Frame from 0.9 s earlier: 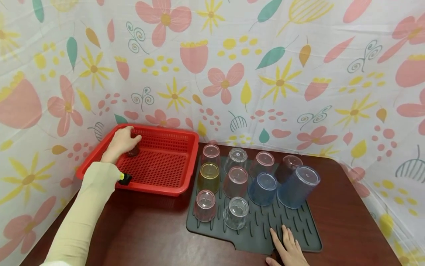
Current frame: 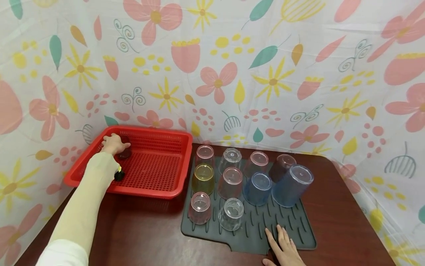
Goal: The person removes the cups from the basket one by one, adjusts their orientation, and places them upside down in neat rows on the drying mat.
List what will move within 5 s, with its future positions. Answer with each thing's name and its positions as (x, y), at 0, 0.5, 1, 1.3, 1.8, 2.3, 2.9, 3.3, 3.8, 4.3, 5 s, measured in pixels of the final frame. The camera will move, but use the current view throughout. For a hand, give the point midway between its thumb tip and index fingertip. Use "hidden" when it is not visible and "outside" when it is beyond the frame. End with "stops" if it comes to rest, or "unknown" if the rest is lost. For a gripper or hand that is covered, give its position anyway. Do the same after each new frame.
smoky gray transparent cup: (124, 149) (123, 150) (127, 152) (134, 153) (146, 155) (152, 158) (159, 168) (159, 170) (163, 173) (169, 177) (180, 187)
left hand: (127, 141) (130, 147) (134, 150) (140, 151) (150, 150) (155, 156) (159, 165) (161, 167) (163, 169) (170, 173) (179, 181)

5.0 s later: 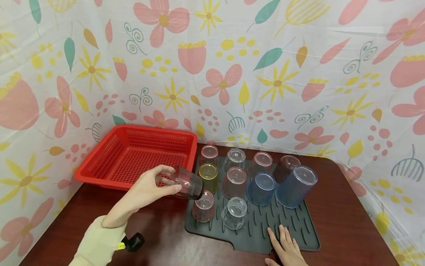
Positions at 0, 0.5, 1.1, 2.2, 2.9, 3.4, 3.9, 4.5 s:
smoky gray transparent cup: (185, 184) (195, 191) (207, 200) (226, 209) (259, 203) (275, 206) (272, 212) (266, 218)
left hand: (184, 179) (194, 187) (203, 194) (221, 205) (207, 193) (189, 189) stops
right hand: (273, 243) (273, 244) (274, 238) (246, 208) (280, 198) (292, 198) (280, 203) (272, 210)

